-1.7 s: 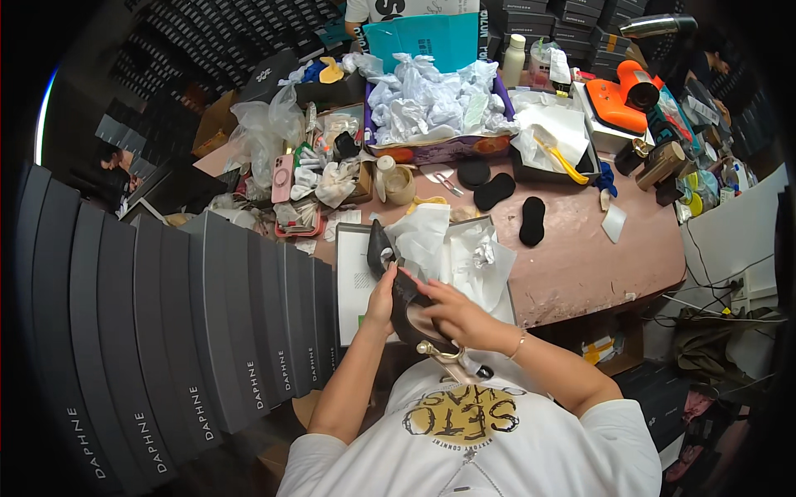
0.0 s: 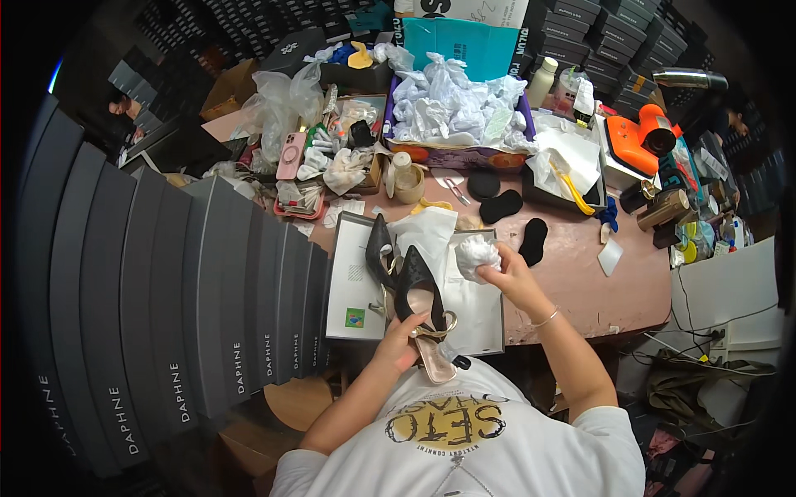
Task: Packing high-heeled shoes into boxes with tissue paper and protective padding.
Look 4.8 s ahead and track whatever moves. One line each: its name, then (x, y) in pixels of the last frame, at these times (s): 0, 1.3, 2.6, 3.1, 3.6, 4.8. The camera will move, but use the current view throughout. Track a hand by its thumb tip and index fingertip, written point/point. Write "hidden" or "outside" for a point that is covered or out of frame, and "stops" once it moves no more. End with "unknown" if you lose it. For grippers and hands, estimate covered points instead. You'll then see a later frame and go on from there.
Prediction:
black high-heeled shoe: (422, 308) (449, 303) (476, 319) stops
crumpled white tissue paper: (476, 256) (484, 291) (520, 273) (589, 273) (584, 287) (504, 296)
left hand: (424, 317)/(424, 303) (451, 317)/(449, 303) (509, 276)/(509, 271) (510, 277)/(510, 270) (561, 270)/(561, 264) (500, 279)/(503, 246)
right hand: (478, 271)/(474, 252) (488, 296)/(492, 282) (522, 290)/(521, 276) (590, 280)/(590, 276) (601, 308)/(594, 298) (517, 289)/(516, 277)

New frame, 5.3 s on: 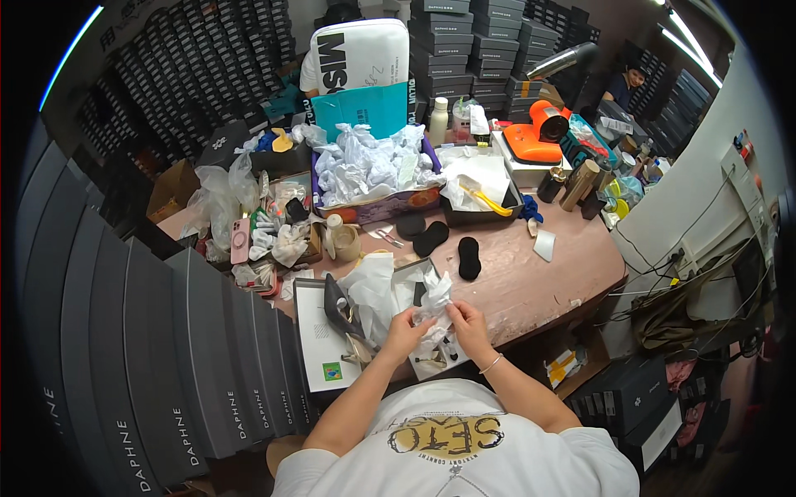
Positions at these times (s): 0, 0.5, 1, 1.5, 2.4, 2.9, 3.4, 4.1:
crumpled white tissue paper: (434, 304) (453, 263) (473, 248) (467, 202) (460, 266) (437, 297) (420, 331) (433, 329)
left hand: (435, 320)/(432, 314) (369, 273)/(366, 260) (443, 286)/(439, 265) (426, 225)/(426, 221) (441, 248)/(467, 230) (439, 303)/(431, 287) (392, 308)/(418, 307) (414, 329)/(418, 317)
right hand: (449, 305)/(444, 308) (541, 267)/(535, 263) (522, 217)/(506, 208) (481, 216)/(477, 211) (466, 266)/(457, 223) (454, 276)/(440, 259) (448, 325)/(423, 309) (442, 328)/(432, 312)

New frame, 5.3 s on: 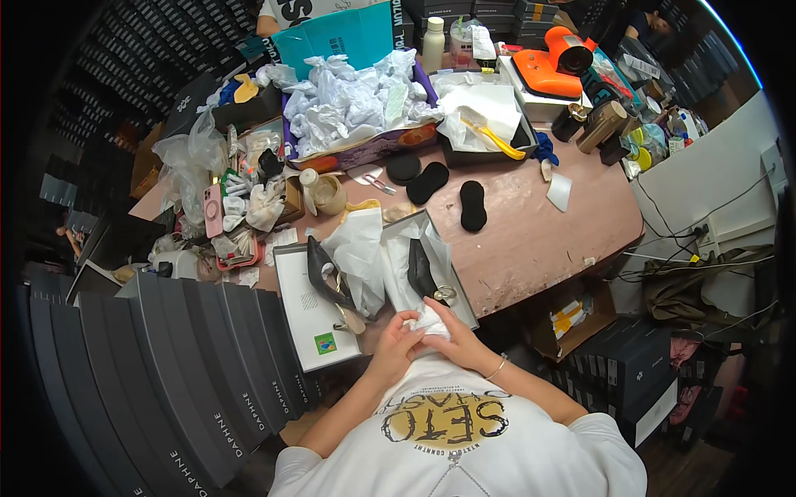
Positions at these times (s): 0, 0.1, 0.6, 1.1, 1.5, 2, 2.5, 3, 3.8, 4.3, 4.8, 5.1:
black high-heeled shoe: (425, 276) (425, 276) (421, 276) (387, 316) (403, 315) (414, 281) (371, 320) (371, 320) (443, 276) (412, 269) stops
black high-heeled shoe: (331, 281) (331, 281) (331, 281) (331, 281) (331, 281) (330, 273) (349, 293) (352, 306) (356, 313) (359, 297) (390, 295) (369, 262)
crumpled white tissue paper: (430, 323) (444, 324) (481, 286) (403, 293) (415, 285) (414, 277) (414, 269) (413, 262) stops
left hand: (423, 330)/(421, 315) (424, 319)/(422, 305) (416, 286)/(422, 283) (410, 314)/(408, 305) (414, 308)/(429, 304) (349, 289)/(321, 288) (363, 320)/(358, 303) (348, 322)/(373, 319) (343, 319)/(381, 307) (355, 317)/(376, 317) (404, 317)/(414, 312) (392, 275)/(402, 275)
right hand: (425, 343)/(426, 300) (442, 336)/(443, 301) (476, 288)/(479, 275) (412, 304)/(399, 286) (420, 296)/(420, 248) (428, 272)/(412, 243) (375, 281)/(382, 227) (431, 254)/(430, 234) (491, 297)/(463, 288) (443, 308)/(451, 270) (435, 297)/(427, 286) (463, 211)/(471, 192)

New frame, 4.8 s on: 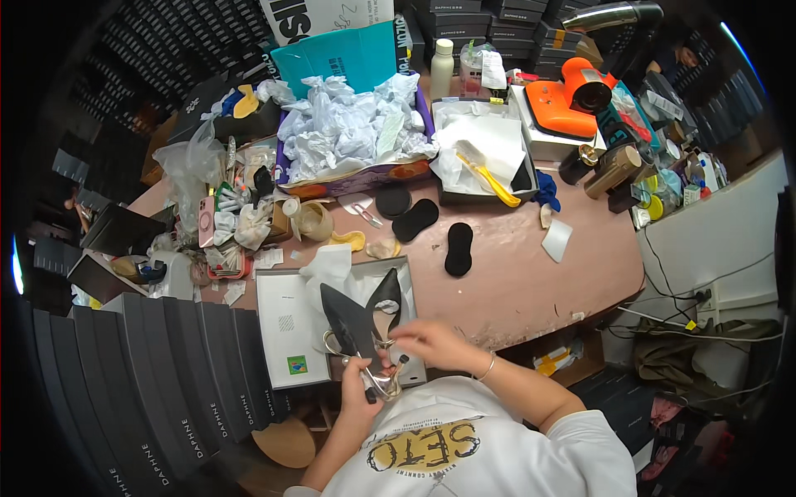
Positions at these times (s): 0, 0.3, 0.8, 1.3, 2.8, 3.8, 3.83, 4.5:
black high-heeled shoe: (386, 313) (386, 313) (386, 313) (386, 313) (386, 313) (324, 291) (321, 293) (299, 292)
black high-heeled shoe: (356, 338) (337, 306) (310, 295) (287, 318) (284, 301) stops
black peanut-shaped sponge: (459, 248) (459, 248) (390, 203) (367, 332) (436, 336) (390, 378) (387, 380) (359, 364)
left hand: (369, 359)/(380, 355) (360, 320)/(370, 320) (324, 295)/(337, 296) (311, 316)/(329, 311) (306, 327)/(268, 311) (319, 305)/(335, 299) (318, 306)/(335, 300) (299, 320)/(319, 286)
right hand: (400, 347)/(395, 333) (453, 252)/(465, 233) (394, 206)/(389, 191) (394, 340)/(365, 335) (443, 343)/(439, 327) (408, 389)/(389, 375) (401, 384)/(381, 372) (376, 382)/(359, 364)

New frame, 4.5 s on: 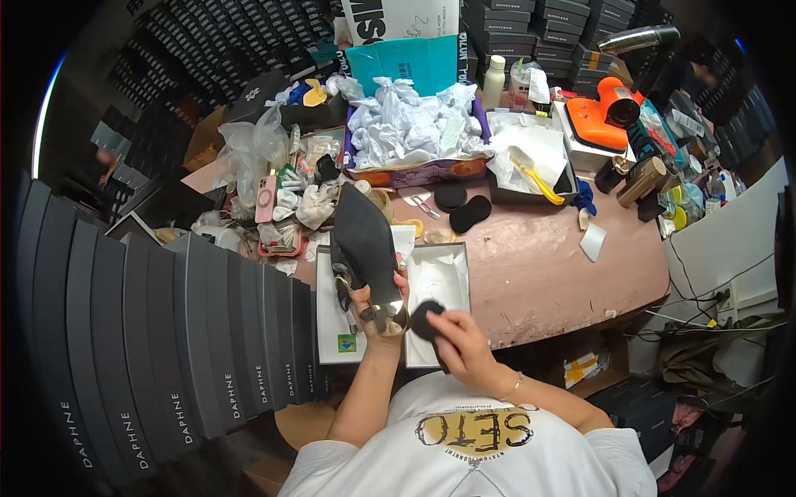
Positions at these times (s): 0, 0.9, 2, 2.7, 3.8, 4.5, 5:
black high-heeled shoe: (369, 258) (454, 339) (460, 270) (452, 290) (535, 287) (532, 304) (483, 408)
crumpled white tissue paper: hidden hidden (462, 255) (455, 277) hidden hidden hidden
black peanut-shaped sponge: (429, 321) (451, 276) (426, 279) hidden (520, 262) stops
white translucent shoe bag: (435, 283) (435, 283) (435, 283) (435, 283) (444, 311) (477, 320) (456, 374)
left hand: (367, 285)/(387, 256) (445, 371)/(458, 357) (383, 300)/(401, 286) (464, 349)/(473, 341) (441, 271)/(444, 267) (425, 305)/(423, 307) (436, 361)/(437, 351)
right hand: (437, 347)/(425, 325) (446, 303)/(454, 299) (474, 278)/(448, 277) (476, 292)/(461, 291) (548, 309)/(522, 313) (554, 309)/(521, 324) (497, 430)/(484, 410)

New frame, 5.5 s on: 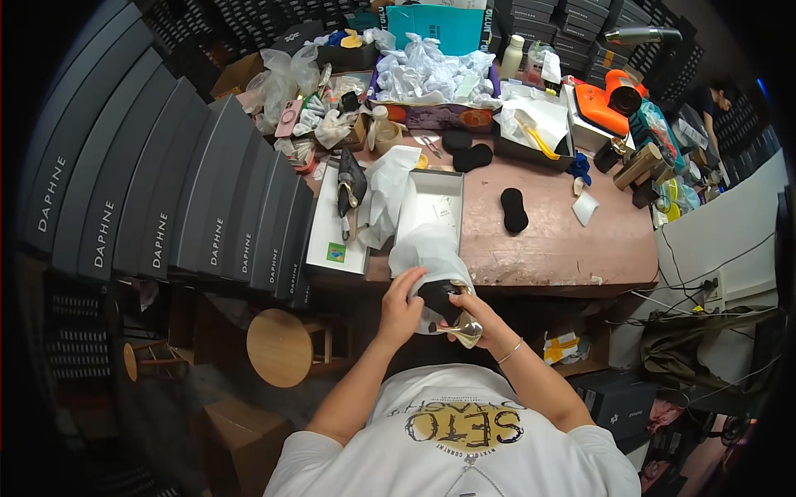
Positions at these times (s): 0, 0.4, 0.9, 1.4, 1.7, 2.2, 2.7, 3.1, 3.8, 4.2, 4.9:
black high-heeled shoe: (446, 304) (514, 302) (489, 209) (473, 168) (406, 129) (475, 254) (520, 187) (435, 217) (405, 242) stops
black high-heeled shoe: (350, 191) (350, 191) (350, 191) (350, 191) (350, 191) (350, 191) (350, 191) (350, 191) (351, 187) (338, 189) (387, 192)
white translucent shoe bag: (428, 262) (459, 258) (492, 214) (481, 195) (411, 150) (470, 257) (518, 191) (431, 221) (404, 244) stops
white translucent shoe bag: (387, 193) (387, 193) (387, 193) (387, 193) (387, 193) (387, 193) (387, 193) (437, 136) (384, 187) (392, 175) (471, 97)
left hand: (414, 297)/(421, 270) (467, 283)/(474, 266) (491, 292)/(513, 276) (448, 231)/(426, 194) (413, 188)/(411, 183) (430, 248)/(449, 224) (414, 251)/(410, 249) (413, 141)/(406, 129) (353, 203)/(344, 188) (344, 196)/(340, 187) (383, 199)/(374, 187)
right hand: (453, 297)/(443, 296) (511, 285)/(490, 294) (493, 234)/(482, 222) (475, 218)/(481, 204) (438, 275)/(443, 243) (479, 290)/(472, 286) (522, 227)/(516, 220) (428, 255)/(440, 240) (412, 278)/(429, 256) (417, 256)/(428, 229) (419, 229)/(409, 224)

